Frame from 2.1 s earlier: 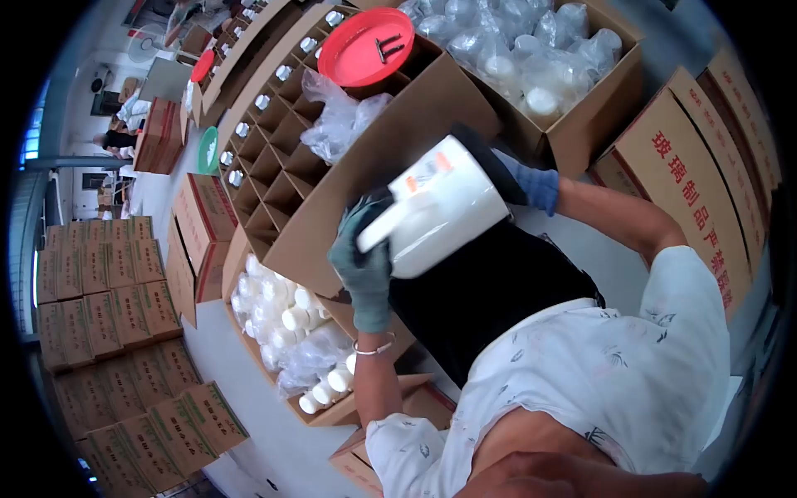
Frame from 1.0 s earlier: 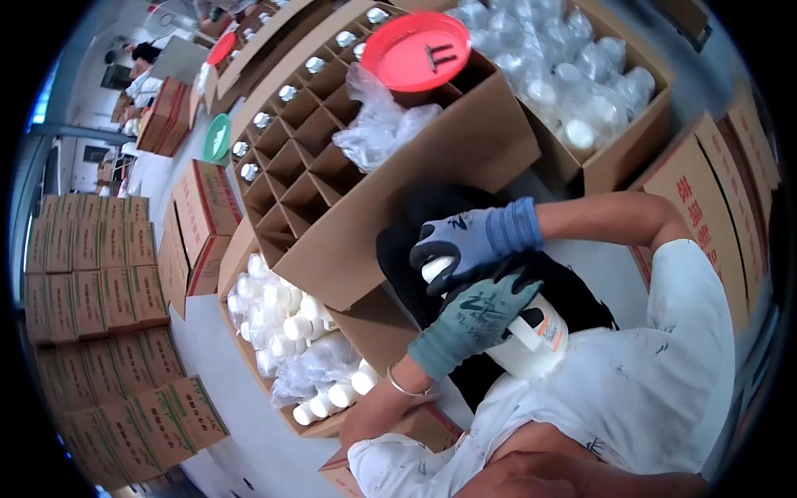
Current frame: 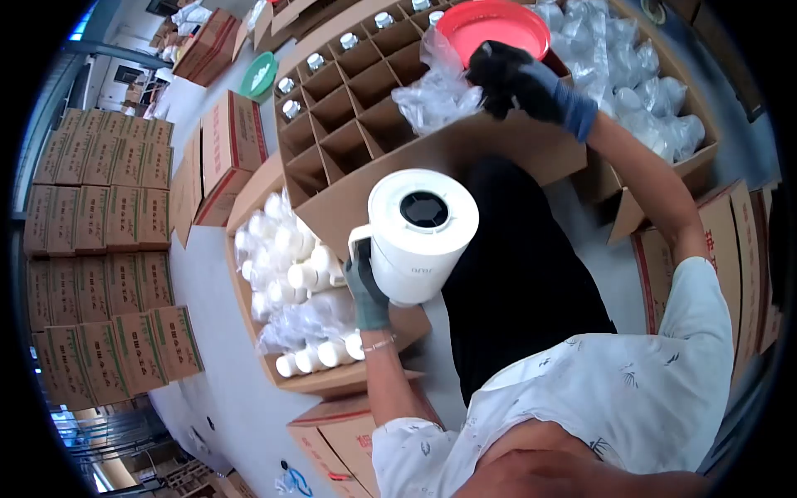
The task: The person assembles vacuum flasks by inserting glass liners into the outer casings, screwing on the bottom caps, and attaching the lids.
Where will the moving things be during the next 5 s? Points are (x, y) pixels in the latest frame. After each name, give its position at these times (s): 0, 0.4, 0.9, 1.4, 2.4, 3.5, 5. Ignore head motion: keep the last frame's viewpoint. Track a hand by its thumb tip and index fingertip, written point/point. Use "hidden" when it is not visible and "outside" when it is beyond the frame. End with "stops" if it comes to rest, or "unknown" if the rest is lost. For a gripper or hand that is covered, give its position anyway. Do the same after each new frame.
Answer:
white vacuum flask with handle: (417, 237) (427, 241) (442, 240) (505, 285) (516, 297) (513, 297) (436, 217)
small metal two-pronged key: hidden hidden (498, 200) (515, 45) stops
clear plastic bag: hidden hidden hidden hidden (670, 106) (440, 170) (417, 221)
left hand: (361, 242)/(379, 236) (375, 244)/(381, 235) (391, 266)/(391, 249) (504, 294)/(523, 265) (481, 217)/(478, 202) (388, 186)/(401, 168) (430, 277)/(418, 257)
right hand: (485, 63)/(469, 63) (451, 200)/(434, 181) (490, 196)/(478, 193) (517, 24)/(522, 28) (669, 84)/(663, 83) (492, 129)/(470, 91) (637, 160)/(646, 141)

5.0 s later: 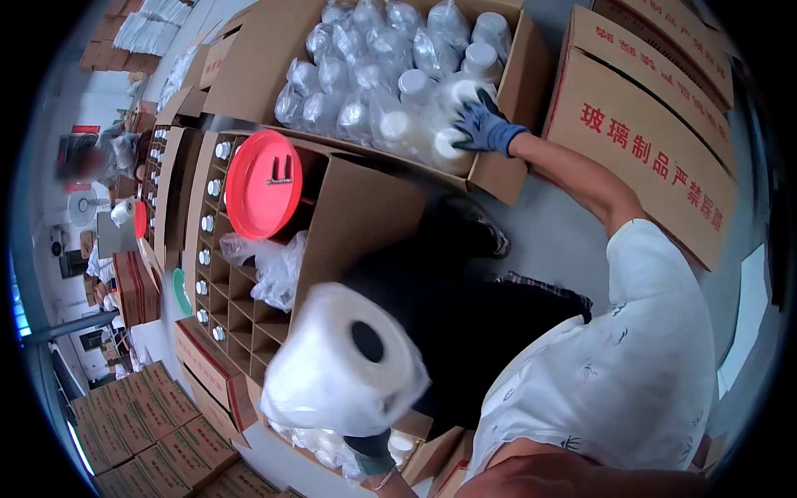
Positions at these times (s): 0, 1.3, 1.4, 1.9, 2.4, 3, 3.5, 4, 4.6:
white vacuum flask with handle: (342, 361) (384, 94) (401, 87) (412, 97) stops
clear plastic bag: (336, 371) (384, 94) (399, 89) (411, 98) stops
pale grey flask casing with handle: (416, 87) outside (485, 7) (355, 230) (423, 385) (414, 370) (417, 373) (411, 371) (411, 371)
round grey bottom cap with black centre: hidden hidden hidden (310, 206) (379, 360) (364, 349) (357, 357) (298, 347) (285, 335)
pale grey cup lid: (413, 82) outside outside (429, 270) (465, 438) (441, 435) (434, 445) (421, 440) hidden
left hand: (373, 400)/(357, 392) (393, 115)/(399, 108) (412, 103)/(412, 101) (298, 250)/(322, 222) (350, 393)/(353, 373) (343, 413)/(338, 390) (352, 419)/(318, 394) (326, 367)/(272, 366) (290, 373)/(254, 369)
right hand: (455, 140)/(448, 112) (494, 37)/(486, 20) (530, 47)/(524, 29) (457, 260)/(431, 239) (386, 421)/(359, 422) (367, 361)/(352, 358) (356, 371)/(331, 361) (249, 373)/(233, 349) (266, 356)/(253, 342)

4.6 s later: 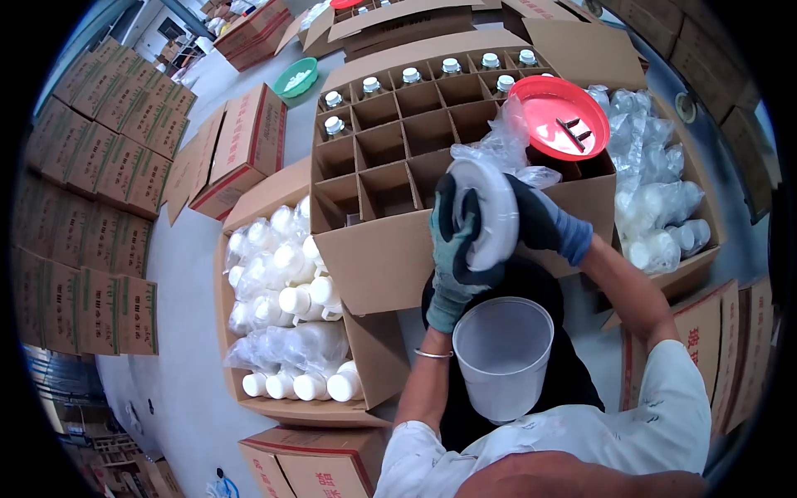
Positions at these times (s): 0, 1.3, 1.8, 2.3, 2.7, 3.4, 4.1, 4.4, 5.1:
pale grey flask casing with handle: (503, 359) (503, 359) (503, 359) (516, 367) (447, 379) (423, 336) (432, 335) (436, 329) (419, 346)
round grey bottom cap with black centre: (486, 212) (454, 142) stops
silver glass liner: (506, 85) (498, 81) (500, 181) (497, 342) hidden hidden (478, 297) (483, 280) (465, 332)
pale grey cup lid: hidden hidden hidden (580, 414) (555, 399) (557, 372) (581, 404) (581, 404) (531, 365)
left hand: (496, 247)/(472, 197) (483, 176)/(456, 148) (452, 218)/(445, 175) (494, 361)/(469, 299) (429, 388)/(419, 366) (435, 360)/(420, 332) (429, 353)/(415, 324) (443, 349)/(428, 323) (435, 369)/(419, 345)
right hand: (488, 205)/(468, 178) (493, 80)/(494, 67) (554, 195)/(557, 141) (585, 369)/(587, 325) (547, 423)/(537, 398) (564, 378)/(548, 386) (519, 358)/(519, 285) (514, 347)/(527, 284) (529, 364)/(529, 339)

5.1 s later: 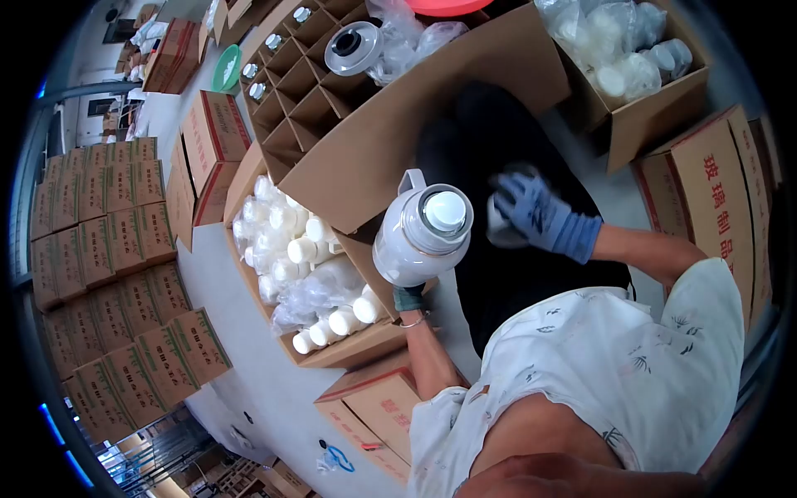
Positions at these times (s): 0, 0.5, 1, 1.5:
pale grey flask casing with handle: (417, 243) (425, 232) (393, 202) (394, 196)
pale grey cup lid: (506, 222) (460, 196) (461, 153) (490, 174)
left hand: (428, 258)/(403, 240) (427, 266)/(403, 251) (380, 247)/(364, 231) (349, 222)/(339, 203)
right hand: (510, 222)/(496, 194) (470, 221)/(440, 188) (488, 159)/(465, 116) (509, 149)/(506, 154)

